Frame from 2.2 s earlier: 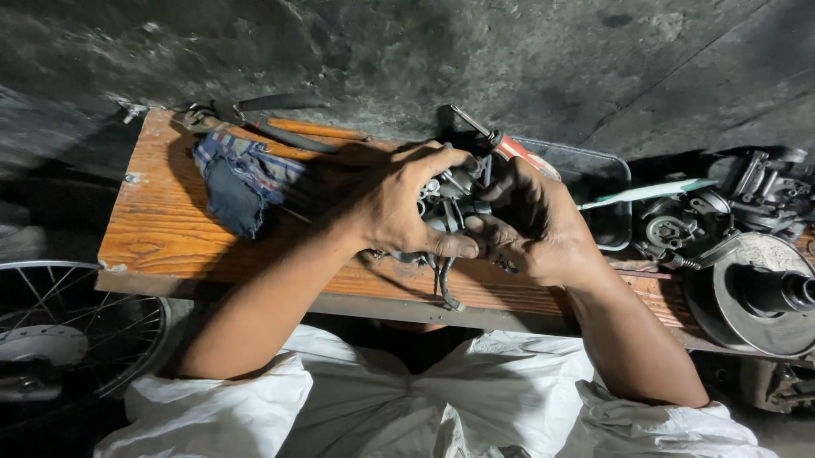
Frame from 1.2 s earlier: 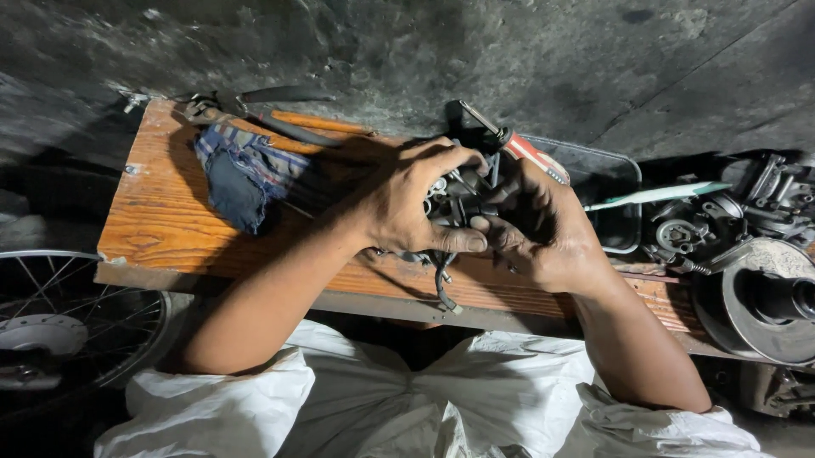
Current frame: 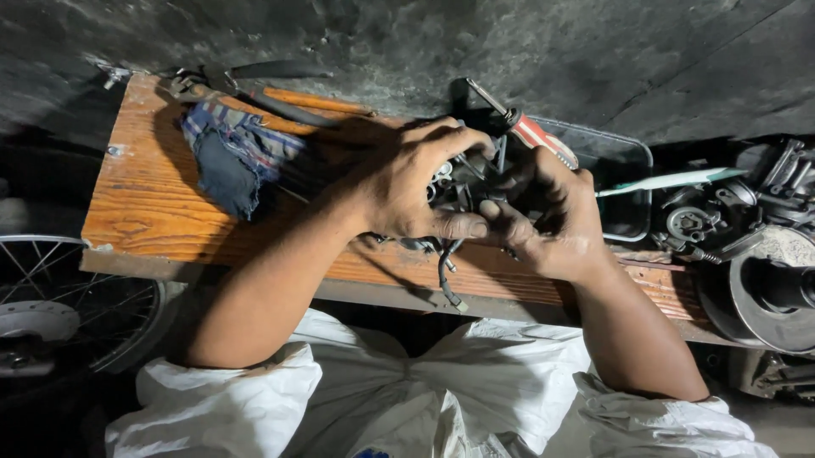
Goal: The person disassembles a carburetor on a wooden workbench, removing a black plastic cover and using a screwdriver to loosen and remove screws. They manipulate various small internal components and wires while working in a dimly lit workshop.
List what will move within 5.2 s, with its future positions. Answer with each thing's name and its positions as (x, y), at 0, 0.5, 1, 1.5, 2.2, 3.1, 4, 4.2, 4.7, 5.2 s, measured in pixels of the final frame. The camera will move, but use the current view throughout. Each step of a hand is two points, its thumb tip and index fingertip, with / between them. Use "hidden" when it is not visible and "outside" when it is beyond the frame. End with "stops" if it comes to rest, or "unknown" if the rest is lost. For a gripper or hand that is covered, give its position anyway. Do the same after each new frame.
metal carburetor with black cover and wire: (452, 195) (458, 198) (444, 191) (444, 190) (460, 215) (475, 216) (472, 213) stops
left hand: (491, 236)/(497, 151) (478, 234)/(497, 159) (466, 227)/(485, 155) (458, 232)/(485, 155) (482, 265)/(499, 173) (481, 266)/(507, 160) (476, 255)/(513, 168) (485, 260)/(505, 174) (481, 256)/(512, 151) (480, 261)/(513, 160)
right hand: (489, 208)/(502, 192) (518, 229)/(534, 198) (511, 242)/(523, 228) (495, 247)/(505, 231) (502, 214)/(505, 203) (527, 234)/(496, 213) (509, 220)/(496, 209) (514, 225)/(497, 208) (512, 210)/(505, 161) (488, 226)/(503, 138)

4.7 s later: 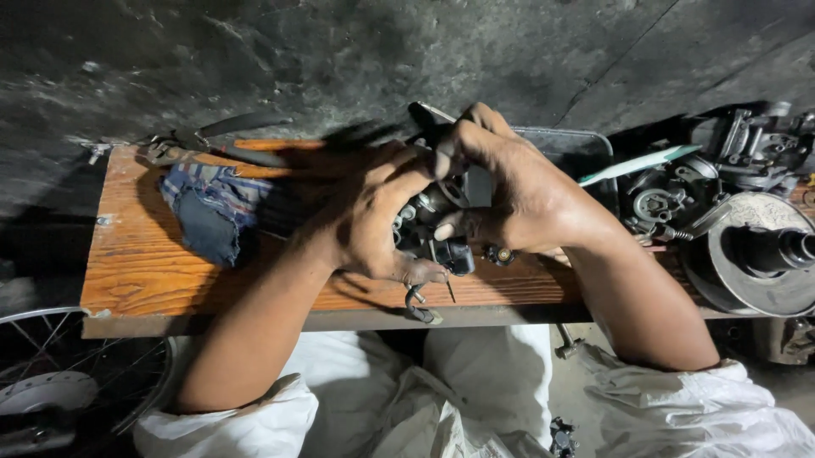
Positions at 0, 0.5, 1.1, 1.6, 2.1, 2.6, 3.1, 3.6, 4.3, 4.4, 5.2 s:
metal carburetor with black cover and wire: (424, 228) (419, 229) (420, 215) stops
stars-and-stripes handled screwdriver: (446, 118) (446, 118) (485, 142) (481, 139) (483, 164) (490, 156) (547, 97) (557, 121) (535, 135) stops
left hand: (441, 271)/(452, 167) (441, 276)/(455, 176) (438, 251)/(445, 163) (440, 234)/(442, 187) (441, 237)/(439, 192) (442, 236)/(441, 190) (439, 231)/(438, 186) (441, 232)/(436, 183) stops
right hand: (464, 222)/(445, 178) (443, 242)/(440, 157) (498, 141)/(532, 120) (519, 161)/(529, 137) (531, 158)/(544, 118) (527, 177)/(525, 142) (583, 124)/(600, 77) (613, 95)/(637, 49) (588, 108)/(602, 65) (590, 106)/(608, 62) (581, 103)/(596, 62)

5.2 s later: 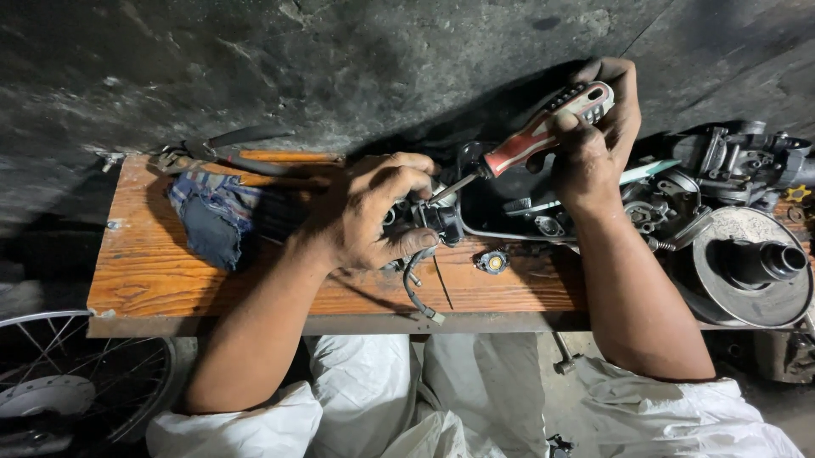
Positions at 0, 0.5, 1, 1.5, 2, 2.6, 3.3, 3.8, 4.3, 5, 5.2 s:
metal carburetor with black cover and wire: (415, 219) (412, 220) (411, 228) (410, 228) (408, 229) (410, 228) (399, 226) stops
left hand: (437, 239)/(425, 194) (438, 239)/(423, 194) (413, 217)/(423, 193) (414, 212)/(421, 195) (412, 213)/(419, 193) (403, 215)/(423, 175) (390, 178)/(424, 162) (398, 185)/(430, 170) (393, 179)/(428, 170) stops
right hand: (566, 118)/(580, 81) (556, 107)/(576, 100) (580, 126)/(593, 76) (579, 124)/(593, 84) (568, 115)/(582, 92) (573, 123)/(583, 81) (583, 131)/(592, 76) (576, 124)/(582, 101) (564, 135)/(585, 92) (570, 144)/(586, 88) (562, 134)/(581, 96)

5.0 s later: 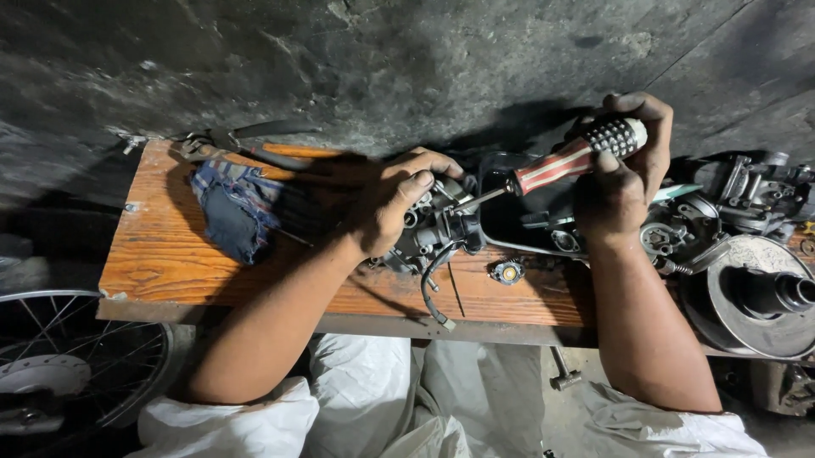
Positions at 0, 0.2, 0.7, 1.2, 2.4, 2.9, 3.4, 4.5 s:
right hand: (604, 160)/(623, 105) (598, 149)/(618, 112) (608, 162)/(618, 107) (619, 145)/(602, 134) (607, 161)/(623, 113) (613, 162)/(615, 119) (603, 148)/(621, 116) (615, 138)/(609, 118)

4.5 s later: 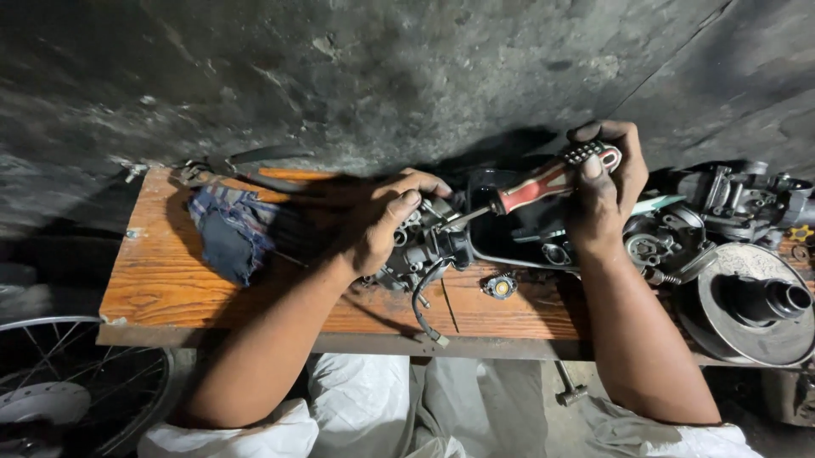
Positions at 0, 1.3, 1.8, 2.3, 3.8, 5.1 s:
right hand: (590, 155)/(586, 136) (579, 164)/(586, 134) (594, 168)/(592, 138) (579, 171)/(594, 134) (581, 177)/(593, 126) (575, 171)/(590, 130)

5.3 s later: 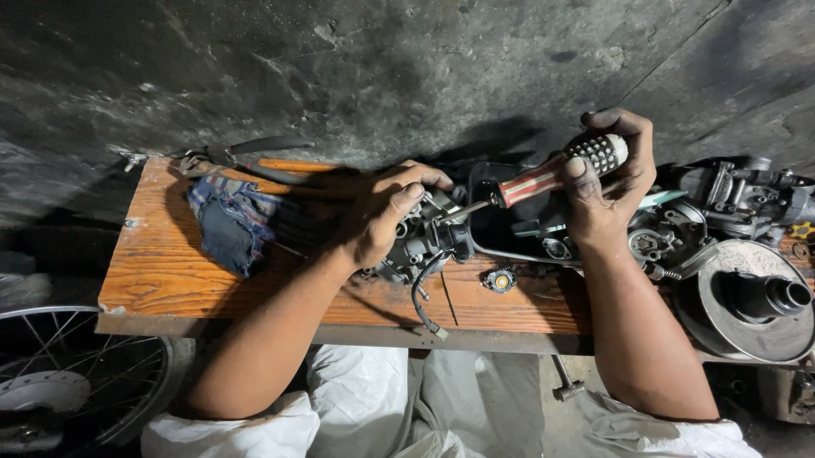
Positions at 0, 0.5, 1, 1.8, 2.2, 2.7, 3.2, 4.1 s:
right hand: (576, 164)/(601, 122) (580, 160)/(597, 118) (580, 164)/(609, 128) (581, 171)/(600, 127) (581, 164)/(597, 128) (580, 173)/(602, 128) (593, 174)/(603, 129) (587, 178)/(601, 127)

